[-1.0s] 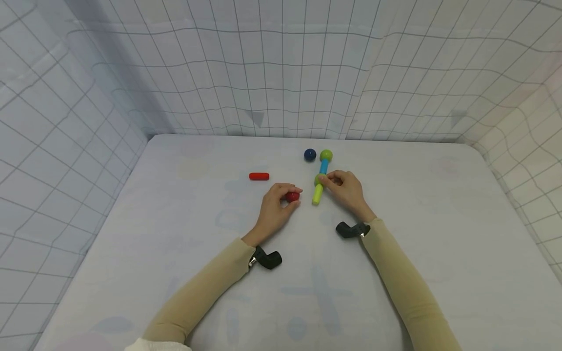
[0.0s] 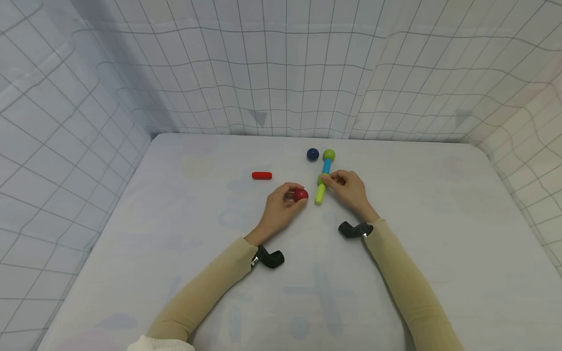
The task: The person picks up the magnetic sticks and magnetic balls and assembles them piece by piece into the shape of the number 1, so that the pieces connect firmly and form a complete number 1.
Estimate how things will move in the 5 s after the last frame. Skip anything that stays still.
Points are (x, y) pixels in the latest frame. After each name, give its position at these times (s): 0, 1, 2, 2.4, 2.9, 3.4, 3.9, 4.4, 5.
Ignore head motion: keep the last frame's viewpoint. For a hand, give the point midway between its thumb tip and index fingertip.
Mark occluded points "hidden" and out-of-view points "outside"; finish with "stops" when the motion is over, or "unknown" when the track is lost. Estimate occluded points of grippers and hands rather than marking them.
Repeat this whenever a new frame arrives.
red magnetic ball: (301, 195) (310, 205) (313, 206) (315, 206) (316, 207) (318, 203) (320, 198) stops
left hand: (296, 194) (305, 206) (308, 207) (309, 207) (311, 207) (310, 204) (312, 198) (310, 192) (286, 186)
right hand: (316, 179) (316, 178) (316, 178) (316, 178) (316, 178) (317, 175) (317, 169) stops

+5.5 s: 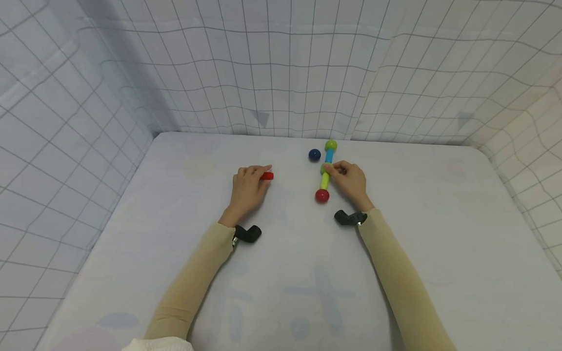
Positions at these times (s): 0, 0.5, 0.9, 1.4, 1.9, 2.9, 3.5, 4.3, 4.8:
red magnetic stick: (265, 175) (265, 177) (261, 172) (263, 172) (302, 201) (319, 213) stops
left hand: (262, 174) (259, 177) (255, 171) (258, 172) (295, 196) (313, 209) stops

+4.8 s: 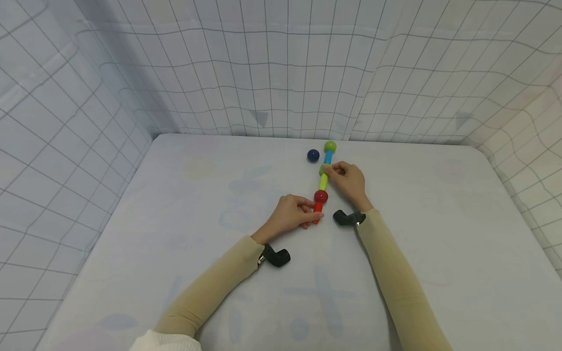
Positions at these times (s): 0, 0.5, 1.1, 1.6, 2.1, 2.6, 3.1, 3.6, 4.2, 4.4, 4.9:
dark blue magnetic ball: (313, 155) (313, 155) (313, 155) (313, 155) (313, 155) (309, 159) (298, 178) (295, 198) stops
left hand: (311, 213) (311, 211) (308, 208) (298, 189) (300, 154) (304, 159) (294, 176) (290, 197) stops

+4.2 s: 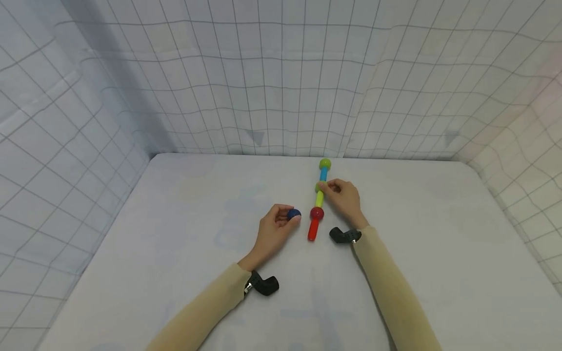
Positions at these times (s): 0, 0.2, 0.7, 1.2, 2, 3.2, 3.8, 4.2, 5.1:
dark blue magnetic ball: (293, 214) (294, 215) (294, 214) (293, 213) (289, 210) (295, 215) (303, 228) (308, 236) (315, 240)
left hand: (288, 214) (288, 214) (287, 213) (287, 212) (282, 208) (288, 214) (298, 228) (303, 239) (309, 243)
right hand: (314, 186) (314, 185) (320, 183) (325, 199) (309, 222) (306, 225) (308, 222) stops

